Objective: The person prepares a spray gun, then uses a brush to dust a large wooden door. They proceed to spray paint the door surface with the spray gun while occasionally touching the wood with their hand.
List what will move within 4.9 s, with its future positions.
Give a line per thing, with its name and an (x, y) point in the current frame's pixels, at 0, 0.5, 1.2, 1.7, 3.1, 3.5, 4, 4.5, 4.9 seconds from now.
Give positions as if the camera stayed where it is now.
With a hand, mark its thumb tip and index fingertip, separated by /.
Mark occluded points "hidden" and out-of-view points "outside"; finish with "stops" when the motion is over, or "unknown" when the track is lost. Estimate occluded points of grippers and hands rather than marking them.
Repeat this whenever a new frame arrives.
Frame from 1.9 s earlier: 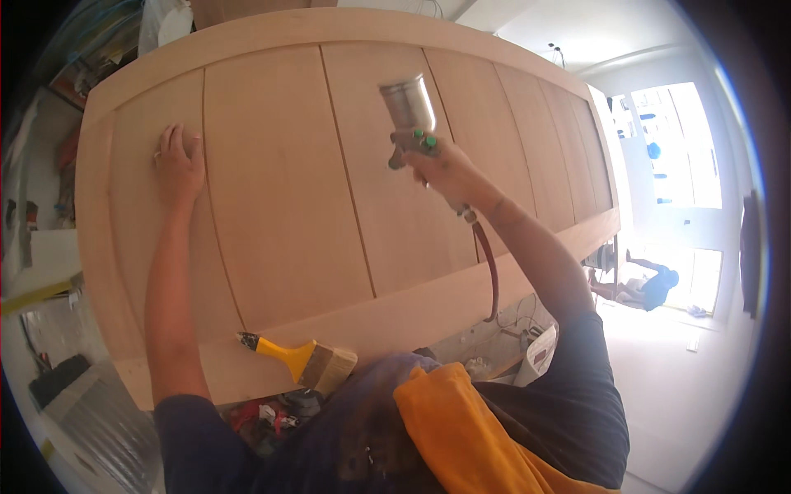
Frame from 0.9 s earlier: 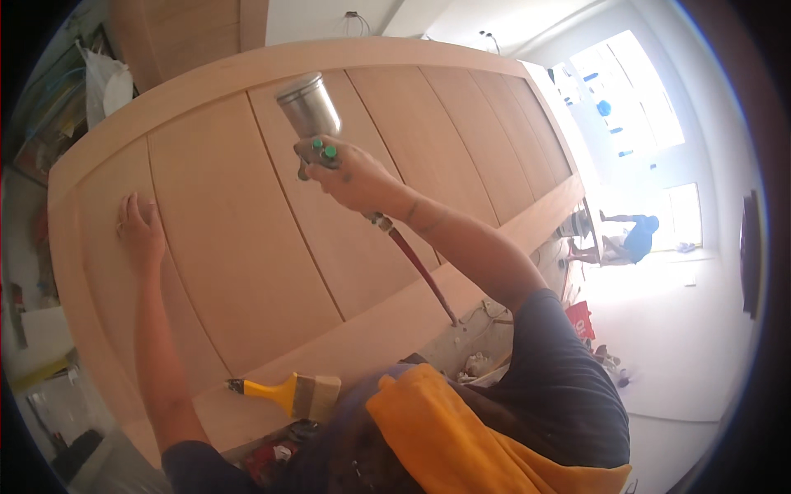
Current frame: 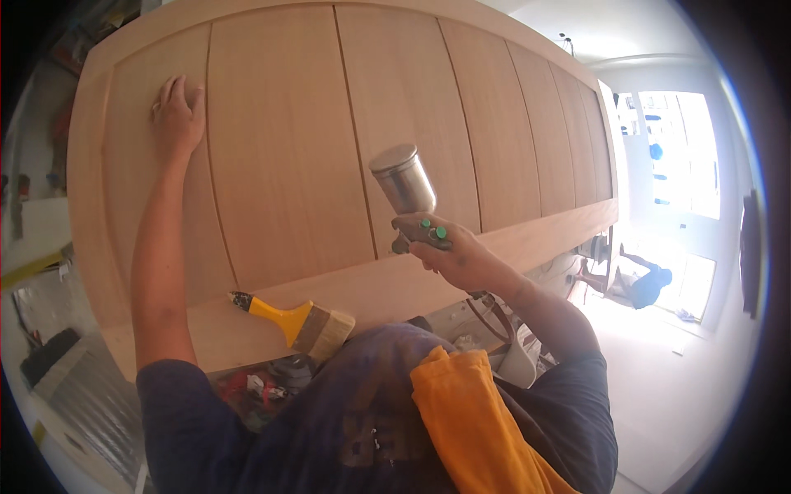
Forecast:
metal spray gun with silver cup and red hose: (417, 220) (382, 43) outside (392, 136) (383, 195) (376, 72) outside (360, 68) (374, 184)
wide paintbrush with yellow handle: (299, 325) (299, 325) (299, 325) (299, 325) (170, 355) (172, 353) (173, 359) (171, 355) (167, 352)
left hand: (198, 89)/(179, 77) (199, 90)/(180, 81) (200, 92)/(181, 82) (200, 88)/(180, 76) (138, 336)/(141, 323) (140, 340)/(144, 326) (142, 348)/(145, 334) (139, 344)/(143, 328) (136, 341)/(139, 324)
right hand: (414, 245)/(402, 220) (371, 61)/(368, 59) (348, 13)/(347, 11) (387, 163)/(377, 144) (378, 221)/(368, 202) (362, 90)/(358, 88) outside (345, 89)/(344, 79) (362, 212)/(356, 186)

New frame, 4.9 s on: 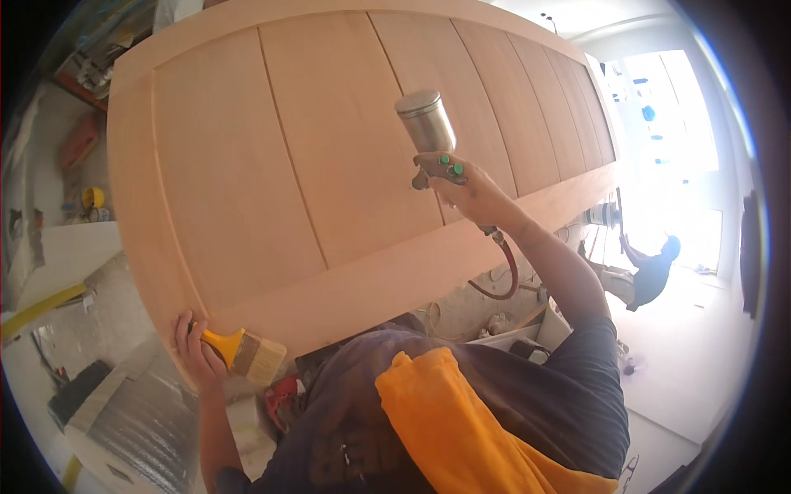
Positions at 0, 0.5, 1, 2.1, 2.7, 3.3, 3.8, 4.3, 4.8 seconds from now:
metal spray gun with silver cup and red hose: (438, 158) (416, 146) (368, 11) (406, 151) (365, 91) outside (377, 116) (380, 201) (325, 53)
right hand: (433, 181)/(421, 162) (414, 169)/(401, 154) (357, 26)/(354, 22) (404, 178)/(393, 159) (365, 115)/(355, 107) (331, 6)/(332, 5) (376, 142)/(363, 123) (382, 227)/(369, 209) (316, 72)/(312, 63)

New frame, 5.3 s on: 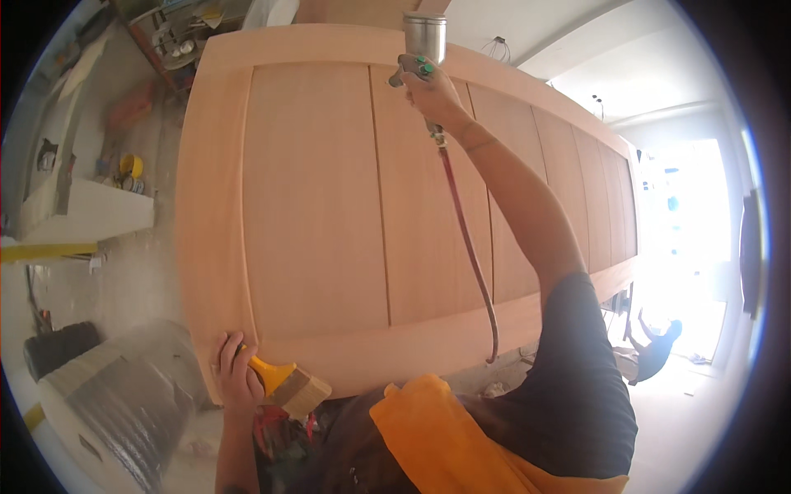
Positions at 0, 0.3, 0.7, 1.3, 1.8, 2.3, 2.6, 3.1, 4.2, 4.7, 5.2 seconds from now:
metal spray gun with silver cup and red hose: (419, 63) (434, 149) (444, 263) (413, 200) (401, 62) (388, 87) (403, 171) (400, 285) (352, 75) (358, 219) (348, 285)
wide paintbrush with yellow handle: (281, 379) (279, 378) (277, 375) (281, 377) (282, 380) (282, 379) (280, 376) (280, 375) (284, 380) (279, 373) (240, 355)
left hand: (243, 367)/(250, 351) (243, 363)/(249, 347) (239, 360)/(246, 343) (244, 363)/(250, 347) (248, 366)/(253, 351) (246, 366)/(252, 348) (245, 362)/(251, 344) (243, 360)/(249, 343) (253, 365)/(257, 348) (252, 362)/(257, 346) (222, 362)/(216, 360)
right hand: (403, 76)/(403, 68) (425, 170)/(417, 151) (437, 291)/(427, 264) (406, 226)/(398, 203) (385, 78)/(387, 67) (377, 104)/(373, 96) (396, 196)/(388, 181) (399, 308)/(387, 288) (339, 92)/(342, 88) (352, 251)/(343, 227) (346, 312)/(336, 287)

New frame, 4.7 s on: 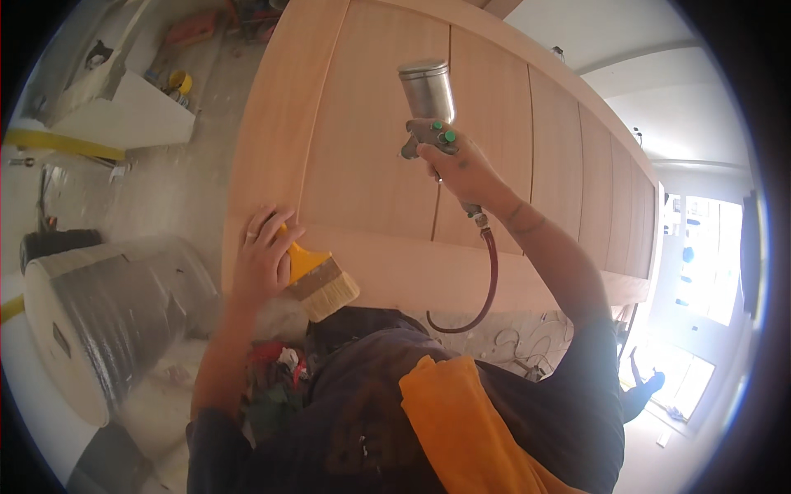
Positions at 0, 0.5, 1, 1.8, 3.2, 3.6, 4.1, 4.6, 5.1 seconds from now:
metal spray gun with silver cup and red hose: (431, 126) (409, 182) (423, 73) (422, 16) (410, 13) (414, 2) (374, 73) (351, 168) (380, 22)
wide paintbrush with yellow handle: (307, 268) (269, 242) (264, 273) (263, 271) (269, 270) (263, 273) (244, 256) (258, 252) (262, 263)
left hand: (281, 249)/(293, 232) (247, 247)/(242, 240) (255, 257)/(241, 257) (250, 259)/(240, 256) (254, 261)/(245, 257) (252, 261)/(240, 258) (251, 250)/(230, 235) (240, 244)/(235, 244) (251, 251)/(239, 253)
right hand: (421, 150)/(413, 133) (402, 205)/(394, 184) (410, 86)/(408, 77) (407, 26)/(408, 29) (397, 22)/(399, 21) (392, 11)/(394, 4) (355, 95)/(361, 79) (349, 189)/(337, 169) (366, 33)/(368, 28)

